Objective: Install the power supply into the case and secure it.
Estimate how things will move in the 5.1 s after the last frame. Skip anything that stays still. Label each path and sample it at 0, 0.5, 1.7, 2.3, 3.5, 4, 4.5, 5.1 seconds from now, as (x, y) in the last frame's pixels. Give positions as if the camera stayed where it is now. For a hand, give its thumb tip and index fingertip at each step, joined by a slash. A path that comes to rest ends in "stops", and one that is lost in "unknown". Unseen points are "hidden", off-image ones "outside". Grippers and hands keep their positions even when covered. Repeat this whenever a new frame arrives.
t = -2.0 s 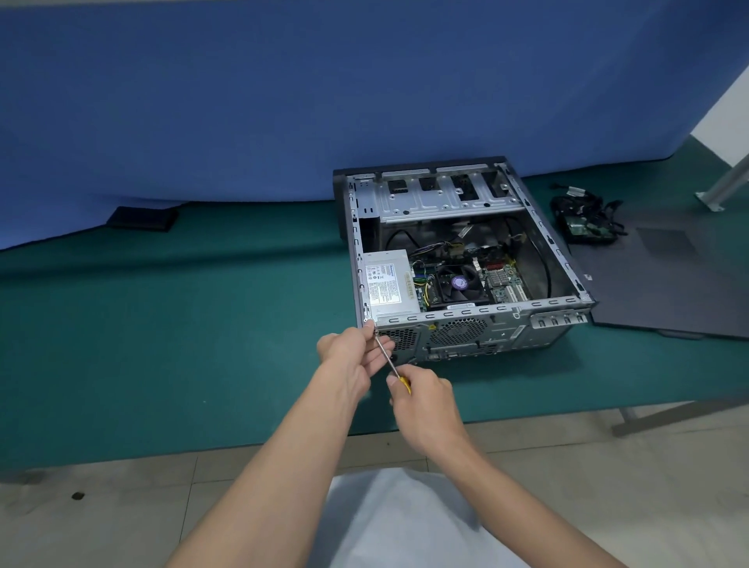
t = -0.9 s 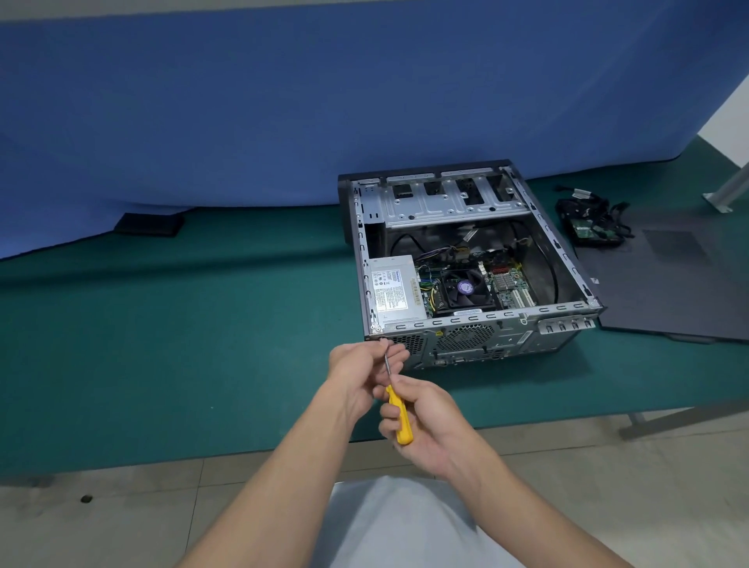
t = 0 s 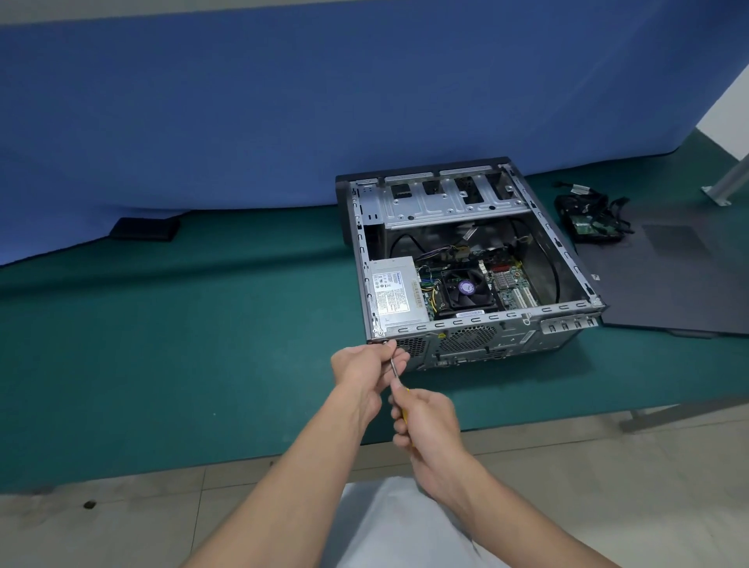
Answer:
left hand: (400, 348)/(397, 352) (400, 351)/(400, 352) (384, 345)/(389, 357) (408, 278)/(384, 252) (412, 273)/(385, 256) stops
right hand: (387, 380)/(389, 400) (392, 391)/(394, 416) (394, 387)/(387, 408) (390, 386)/(395, 403) (391, 382)/(390, 401) (396, 385)/(379, 401) (394, 385)/(373, 397) (396, 379)/(384, 387)

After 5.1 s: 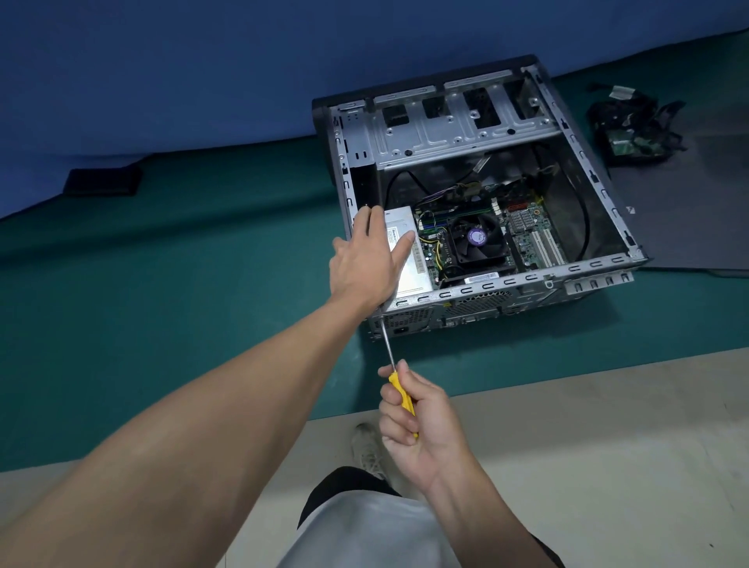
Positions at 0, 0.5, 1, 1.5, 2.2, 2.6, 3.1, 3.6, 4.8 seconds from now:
right hand: (395, 362)/(382, 373) (383, 364)/(381, 389) (378, 364)/(380, 397) (376, 366)/(386, 366) (394, 358)/(385, 382) (386, 355)/(376, 373) (391, 353)/(368, 356) (383, 365)/(372, 379) (384, 355)/(374, 381)

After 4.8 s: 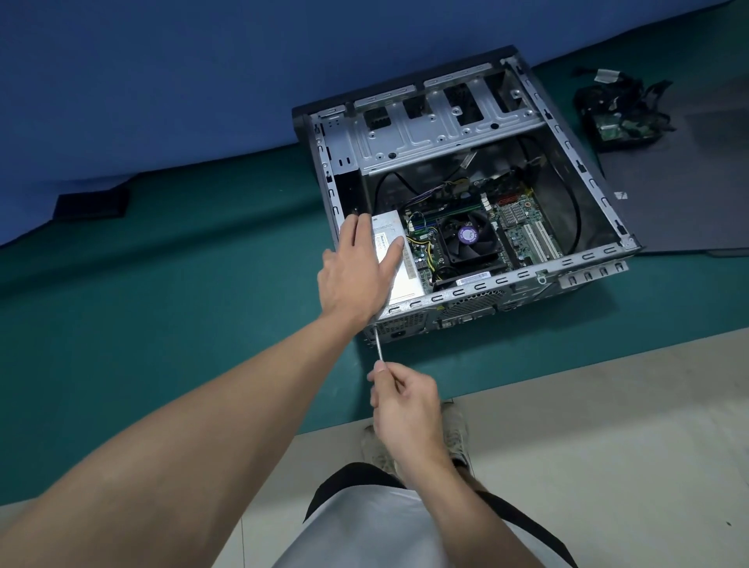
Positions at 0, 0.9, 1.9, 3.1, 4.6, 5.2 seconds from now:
yellow-handled screwdriver: (386, 378) (397, 220) (397, 218) (520, 202) (569, 137) (631, 107)
left hand: (398, 234)/(364, 213) (346, 226)/(341, 247) (346, 225)/(342, 247) (378, 230)/(358, 179) (562, 112)/(522, 99) (592, 90)/(592, 91)
right hand: (381, 364)/(372, 391) (391, 231)/(389, 241) (375, 201)/(383, 226) (508, 201)/(502, 214) (558, 135)/(556, 138) (587, 92)/(594, 94)

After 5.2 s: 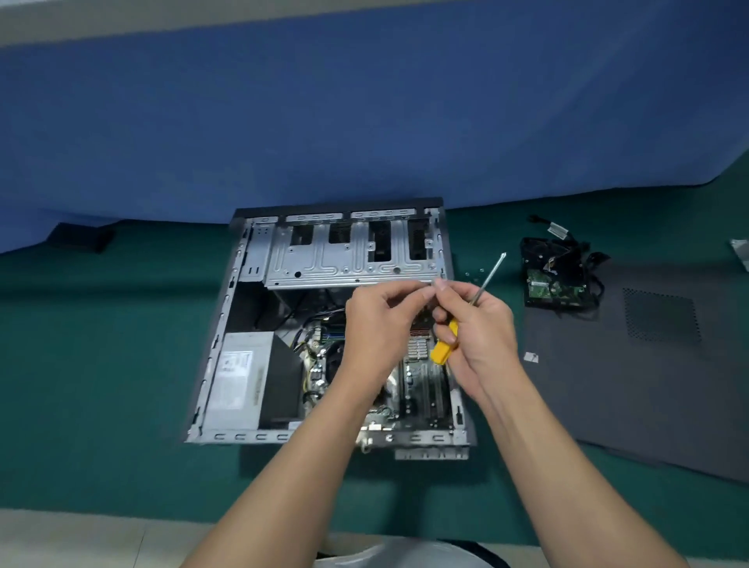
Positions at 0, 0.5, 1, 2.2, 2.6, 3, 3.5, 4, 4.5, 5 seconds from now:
yellow-handled screwdriver: (466, 313) (270, 477) (238, 509) (250, 465) (247, 477) (245, 515) (241, 505) (238, 505) (231, 505) (229, 506)
small silver screw: (434, 283) (210, 463) (218, 492) hidden hidden (236, 449) (236, 451) (235, 452) (232, 455) hidden
left hand: (428, 288)/(434, 288) (189, 484)/(192, 512) (216, 499)/(221, 499) (235, 459)/(241, 457) (235, 459)/(238, 456) (236, 458)/(239, 454) (239, 458)/(243, 456) (237, 460)/(241, 459) (239, 457)/(243, 457) (241, 453)/(237, 461)
right hand: (430, 287)/(434, 291) (239, 447)/(234, 451) (229, 495)/(226, 491) (241, 456)/(245, 450) (237, 466)/(252, 457) (232, 506)/(245, 489) (230, 498)/(237, 496) (231, 497)/(227, 508) (229, 495)/(211, 520) (233, 497)/(217, 503)

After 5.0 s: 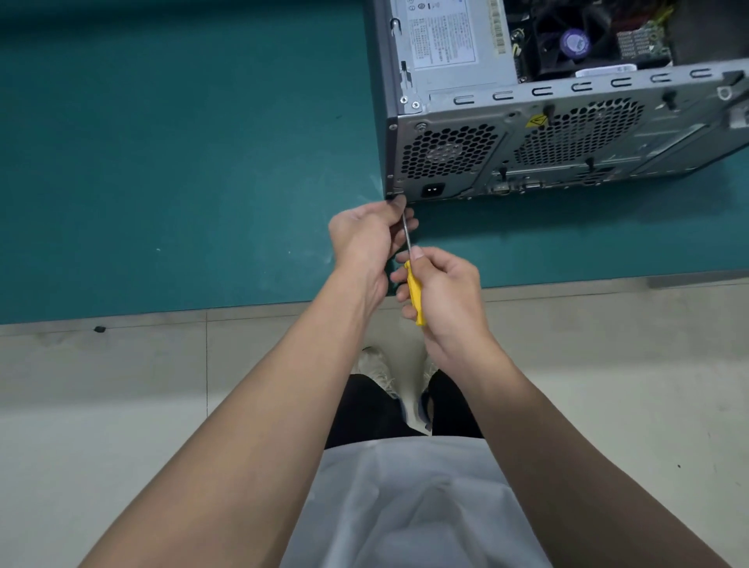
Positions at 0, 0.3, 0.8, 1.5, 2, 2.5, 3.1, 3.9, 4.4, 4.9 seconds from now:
left hand: (404, 204)/(405, 210) (408, 204)/(411, 208) (408, 203)/(411, 210) (412, 209)/(414, 212) (410, 211)/(414, 211) (410, 207)/(412, 210) (422, 211)/(414, 212) (413, 212)/(414, 216) (346, 40)/(380, 90) (430, 44)/(384, 75)
right hand: (412, 254)/(396, 260) (412, 245)/(399, 260) (411, 262)/(403, 267) (411, 257)/(401, 268) (407, 250)/(396, 264) (411, 239)/(394, 261) (399, 252)/(400, 285) (411, 254)/(397, 271) (406, 247)/(407, 271) (402, 247)/(397, 268)

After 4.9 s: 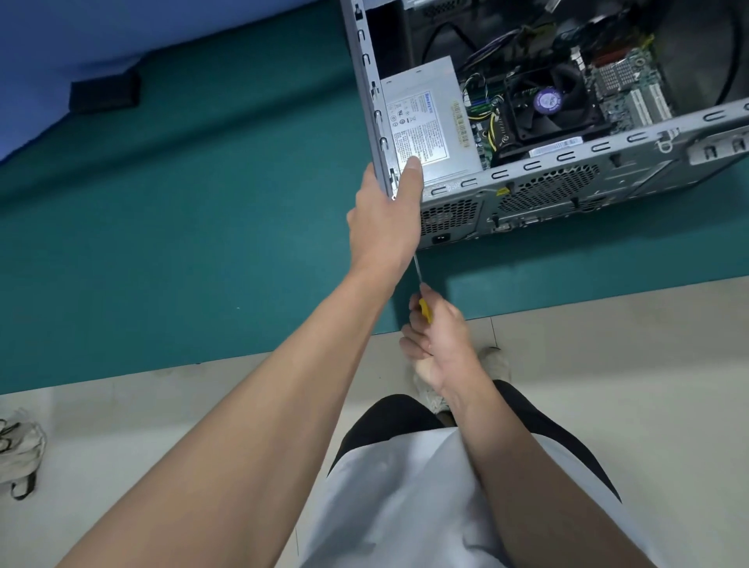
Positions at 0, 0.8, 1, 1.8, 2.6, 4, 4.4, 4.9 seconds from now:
yellow-handled screwdriver: (423, 297) (424, 286) (422, 288) (492, 280) outside outside outside (621, 91)
small silver screw: hidden hidden hidden hidden hidden outside outside (542, 91)
left hand: (410, 152)/(385, 165) (409, 153)/(390, 161) (408, 155)/(388, 163) (409, 155)/(382, 159) outside outside outside (530, 94)/(557, 82)
right hand: (420, 289)/(416, 309) (422, 274)/(419, 296) (420, 272)/(415, 296) (469, 271)/(489, 297) outside outside outside (545, 100)/(543, 98)

